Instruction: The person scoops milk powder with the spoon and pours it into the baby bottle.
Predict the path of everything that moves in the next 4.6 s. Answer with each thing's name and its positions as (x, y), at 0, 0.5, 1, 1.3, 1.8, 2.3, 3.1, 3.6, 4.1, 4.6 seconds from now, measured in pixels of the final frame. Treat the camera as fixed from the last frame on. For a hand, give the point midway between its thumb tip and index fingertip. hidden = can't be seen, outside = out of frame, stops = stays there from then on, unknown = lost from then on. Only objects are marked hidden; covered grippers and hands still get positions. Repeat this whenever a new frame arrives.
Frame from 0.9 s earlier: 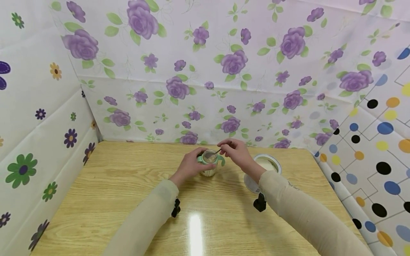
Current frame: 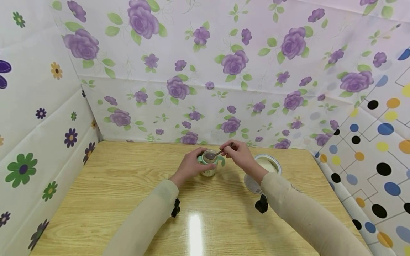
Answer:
brown measuring spoon: (220, 151) (219, 151) (219, 152) (219, 152) (219, 152) (218, 149) (219, 148) (220, 147) (240, 140) (271, 146)
left hand: (211, 158) (211, 158) (211, 158) (211, 157) (211, 158) (211, 158) (212, 158) (212, 158) (211, 158) (220, 150)
right hand: (219, 147) (219, 147) (218, 148) (218, 148) (218, 147) (217, 145) (220, 142) (222, 142) (243, 134) (274, 142)

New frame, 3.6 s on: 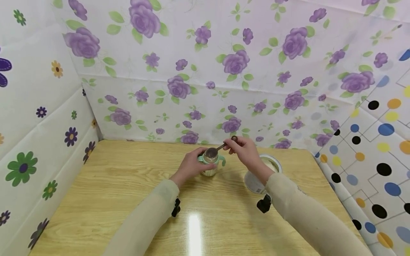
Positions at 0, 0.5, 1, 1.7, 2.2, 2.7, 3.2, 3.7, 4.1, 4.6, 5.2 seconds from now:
brown measuring spoon: (220, 147) (240, 140) (271, 146) (283, 156) (284, 158) (281, 160) (282, 164) (280, 170) (279, 169) (280, 165) (282, 163)
left hand: (212, 157) (212, 158) (221, 150) (251, 158) (258, 162) (261, 166) stops
right hand: (223, 141) (243, 134) (275, 142) (286, 152) (287, 154) (281, 157) (281, 160) (279, 164) (279, 164) (284, 162) (287, 160)

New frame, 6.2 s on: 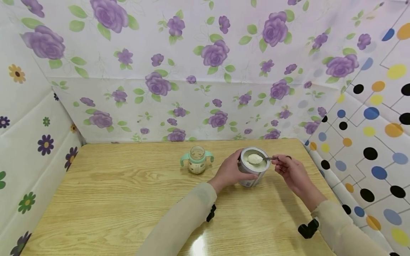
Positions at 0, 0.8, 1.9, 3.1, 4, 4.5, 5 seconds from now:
brown measuring spoon: (268, 159) (269, 156) (268, 159) (269, 159) (268, 159) (262, 142) (225, 137)
right hand: (272, 155) (272, 153) (271, 155) (272, 157) (272, 156) (268, 140) (232, 132)

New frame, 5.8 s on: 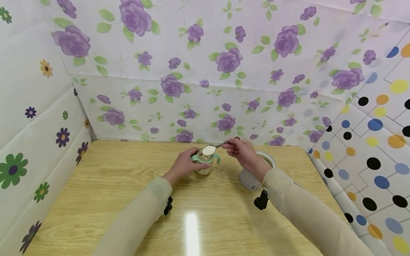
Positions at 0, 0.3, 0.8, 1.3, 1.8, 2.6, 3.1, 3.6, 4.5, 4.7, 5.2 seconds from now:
brown measuring spoon: (220, 145) (217, 145) (215, 147) (213, 148) (214, 149) (214, 151) (214, 150) (214, 148) (232, 142) (250, 142) (272, 147)
left hand: (205, 158) (205, 158) (206, 158) (205, 158) (205, 158) (205, 158) (205, 158) (205, 158) (205, 158) (206, 158) (214, 147)
right hand: (224, 140) (221, 139) (217, 140) (215, 142) (215, 144) (215, 146) (215, 146) (215, 141) (237, 136) (254, 137) (276, 143)

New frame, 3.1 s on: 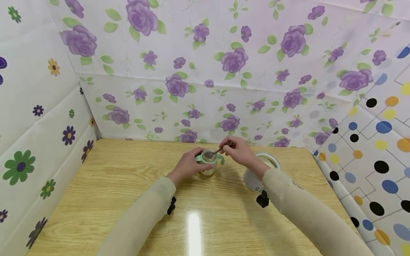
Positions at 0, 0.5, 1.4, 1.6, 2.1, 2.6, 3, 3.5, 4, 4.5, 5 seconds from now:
brown measuring spoon: (218, 151) (218, 148) (237, 143) (255, 143) (277, 148) (279, 154) (279, 158) (281, 160) (275, 165) (273, 167) (278, 166)
left hand: (209, 158) (209, 158) (209, 159) (209, 158) (218, 147) (246, 151) (258, 159) (260, 164) stops
right hand: (219, 146) (219, 142) (241, 137) (258, 138) (281, 145) (282, 149) (282, 153) (281, 156) (274, 162) (273, 162) (280, 162)

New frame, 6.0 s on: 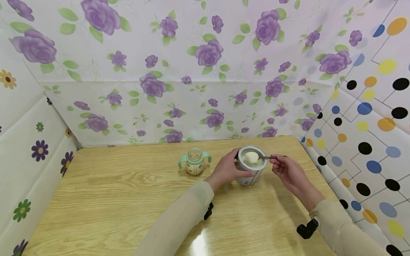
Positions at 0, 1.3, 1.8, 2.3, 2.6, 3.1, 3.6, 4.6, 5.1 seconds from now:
left hand: (247, 160) (247, 160) (246, 160) (244, 159) (239, 157) (226, 152) (199, 149) (194, 155) (194, 157)

